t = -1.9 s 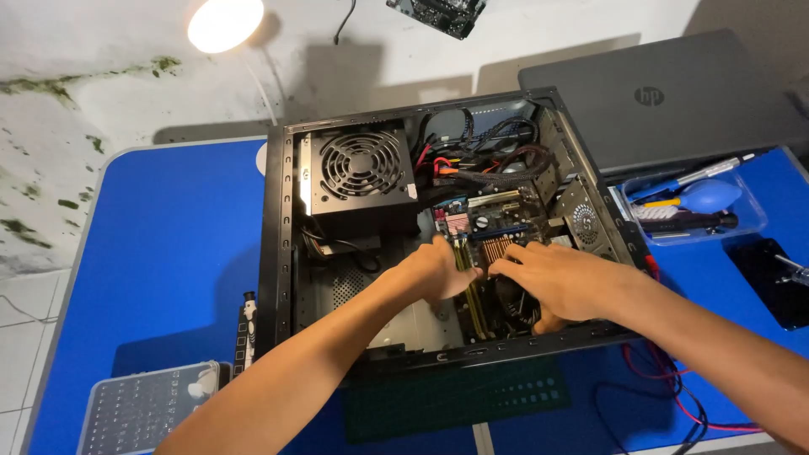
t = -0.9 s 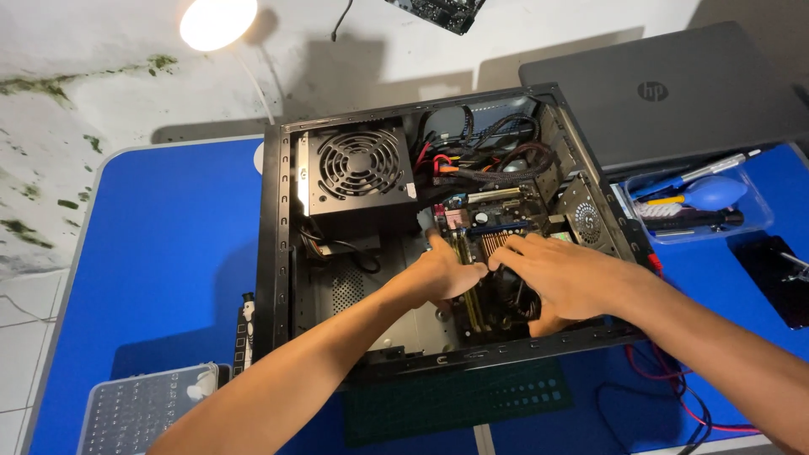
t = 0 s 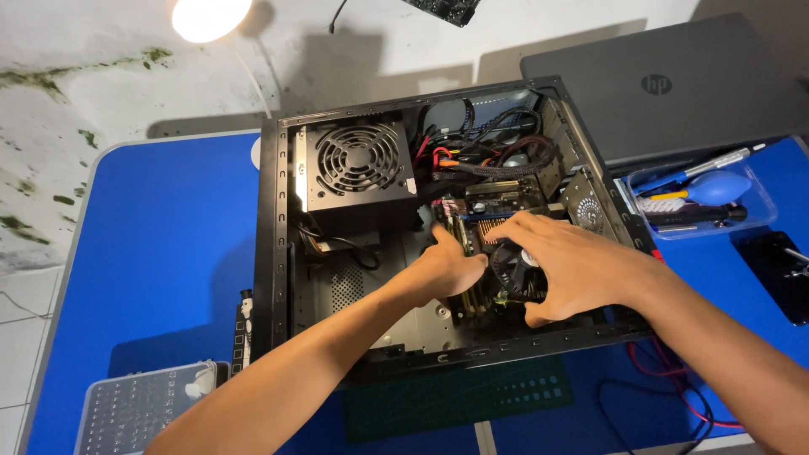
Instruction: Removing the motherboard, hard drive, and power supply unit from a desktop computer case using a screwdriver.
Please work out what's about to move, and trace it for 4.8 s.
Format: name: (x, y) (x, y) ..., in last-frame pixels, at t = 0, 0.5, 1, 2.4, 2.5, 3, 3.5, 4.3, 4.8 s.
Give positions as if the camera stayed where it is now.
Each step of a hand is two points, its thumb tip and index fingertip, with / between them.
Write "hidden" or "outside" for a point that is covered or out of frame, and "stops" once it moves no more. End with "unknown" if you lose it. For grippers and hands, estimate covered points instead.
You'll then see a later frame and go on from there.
motherboard with CPU fan: (503, 249) (520, 247) (527, 246) (544, 278) (541, 281) (519, 238) (482, 199) stops
left hand: (488, 257)/(431, 228) (492, 242)/(430, 222) (479, 230)/(427, 219) (478, 246)/(457, 249) (477, 253)/(459, 259) (458, 220)/(424, 171) (444, 211)/(393, 145) (449, 219)/(404, 159) (441, 226)/(389, 169)
right hand: (536, 322)/(492, 244) (515, 219)/(513, 201) (544, 161)/(534, 196) (574, 151)/(556, 177) (570, 150)/(556, 184) (594, 128)/(561, 146) (545, 204)/(534, 191) (538, 215)/(551, 214) (532, 209)/(550, 209)

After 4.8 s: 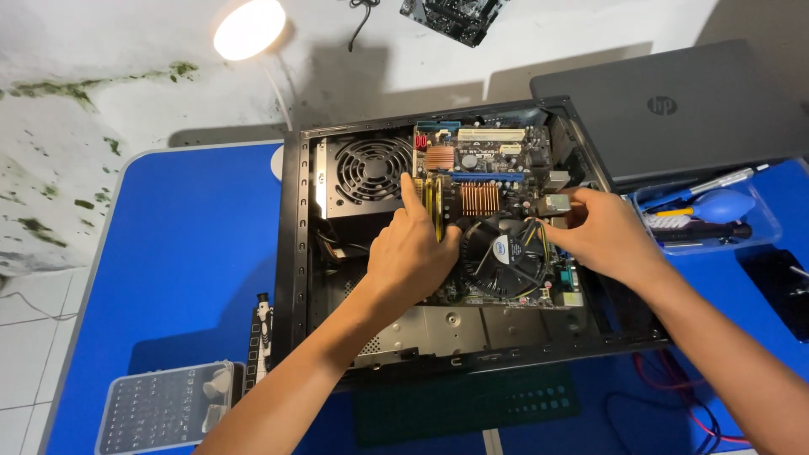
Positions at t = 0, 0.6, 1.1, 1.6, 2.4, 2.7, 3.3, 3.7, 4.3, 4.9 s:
motherboard with CPU fan: (490, 214) (489, 218) (467, 204) (387, 199) (209, 247) (159, 262) (143, 274) (173, 267) (209, 270) (217, 267)
left hand: (451, 234)/(402, 179) (445, 238)/(414, 229) (421, 230)/(393, 221) (338, 219)/(318, 221) (154, 272)/(122, 258) (109, 288)/(76, 278) (111, 288)/(88, 282) (128, 282)/(111, 268) (147, 290)/(140, 274) (159, 287)/(152, 281)
right hand: (538, 220)/(555, 220) (535, 227)/(559, 221) (520, 212)/(552, 182) (448, 199)/(476, 167) (283, 227)/(312, 185) (233, 252)/(264, 203) (195, 267)/(217, 210) (230, 265)/(237, 224) (296, 280)/(285, 251) (298, 278)/(297, 251)

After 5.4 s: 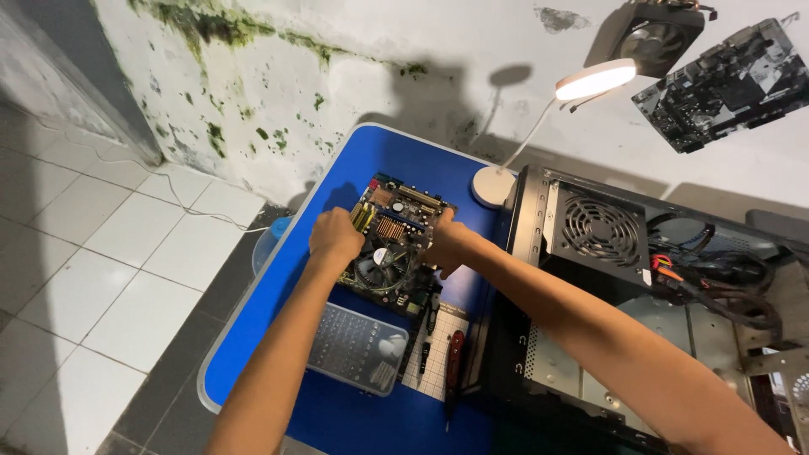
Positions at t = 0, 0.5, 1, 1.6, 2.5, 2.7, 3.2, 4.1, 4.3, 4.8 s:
left hand: (354, 235)/(346, 231) (427, 192)/(417, 173) (585, 233)/(587, 205) (650, 314)/(651, 248) (597, 307)/(631, 238) (599, 304)/(634, 242) (645, 379)/(628, 378) (633, 415)/(596, 415) (631, 393)/(601, 392) (618, 398)/(604, 404)
right hand: (443, 270)/(431, 250) (450, 228)/(456, 189) (583, 255)/(598, 222) (677, 293)/(678, 275) (636, 319)/(655, 305) (635, 405)/(623, 387) (650, 441)/(614, 432) (643, 445)/(607, 436) (645, 423)/(610, 412) (647, 417)/(623, 407)

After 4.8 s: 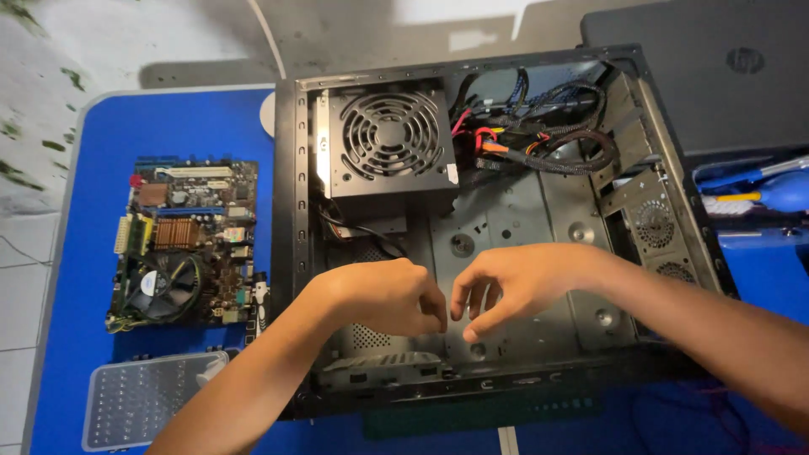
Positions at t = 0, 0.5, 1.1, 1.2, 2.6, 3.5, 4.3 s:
left hand: (441, 324)/(440, 329) (449, 337)/(447, 347) (455, 358)/(442, 355) (454, 358)/(443, 355) (451, 362)/(439, 361) stops
right hand: (464, 340)/(458, 324) (466, 367)/(469, 350) (453, 377)/(463, 340) (448, 385)/(450, 347) (451, 387)/(433, 344) (455, 386)/(463, 373) (451, 389)/(463, 373)

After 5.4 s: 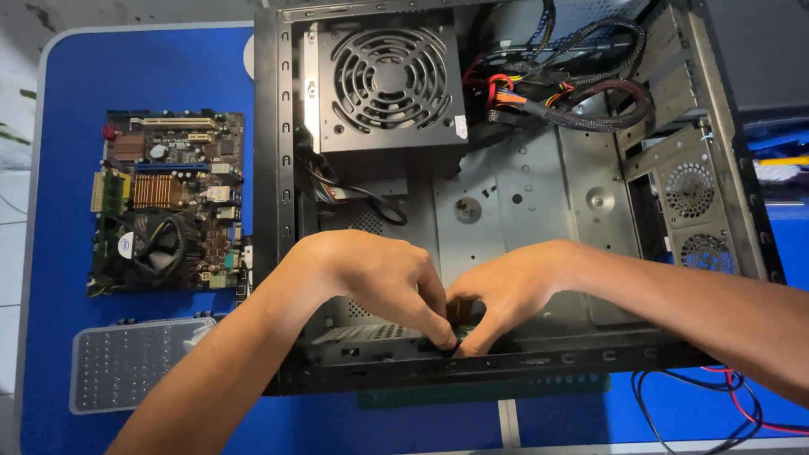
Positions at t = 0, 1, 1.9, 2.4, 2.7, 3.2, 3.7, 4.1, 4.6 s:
hard drive: (463, 335) (466, 336) (474, 338) (476, 337) (481, 338) (491, 336) (497, 335) (502, 335) (512, 325)
left hand: (459, 343)/(440, 339) (461, 345)/(442, 340) (464, 345)/(441, 337) (465, 345)/(442, 335) (463, 346)/(442, 337) (465, 348)/(443, 335) (465, 347)/(443, 334) (465, 349)/(443, 333) (477, 351)/(453, 301)
right hand: (457, 365)/(464, 347) (462, 362)/(463, 340) (477, 365)/(464, 335) (461, 360)/(475, 341) (464, 363)/(476, 340) (475, 361)/(481, 332) (479, 363)/(499, 329) (483, 363)/(497, 326) (484, 358)/(509, 316)

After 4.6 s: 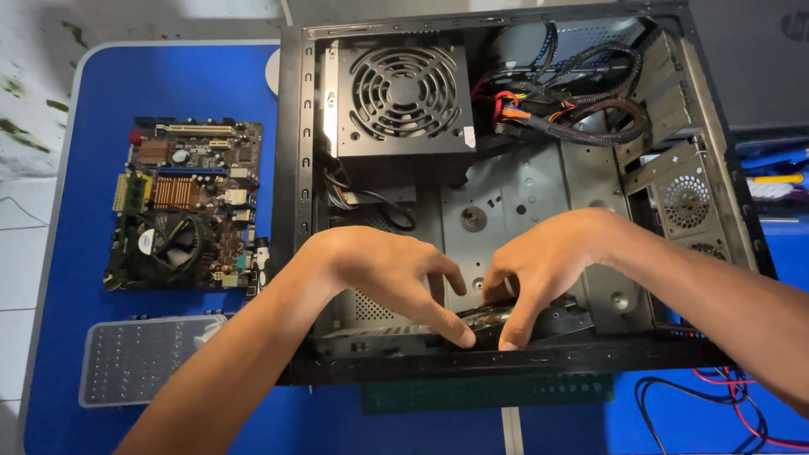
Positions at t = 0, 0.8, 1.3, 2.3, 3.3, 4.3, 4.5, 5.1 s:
hard drive: (518, 322) (534, 305) (526, 263) (498, 251) (503, 196) (408, 156) (334, 153) (181, 157)
left hand: (486, 340)/(460, 301) (480, 340)/(461, 290) (485, 327)/(470, 217) (488, 211)/(452, 220) (466, 162)/(428, 183) (327, 126)/(354, 144) (246, 132)/(289, 148) (96, 160)/(165, 161)
right hand: (490, 353)/(514, 318) (526, 348)/(519, 297) (541, 307)/(497, 221) (526, 301)/(475, 185) (529, 196)/(519, 148) (460, 144)/(470, 129) (352, 153)/(377, 130) (167, 150)/(182, 90)

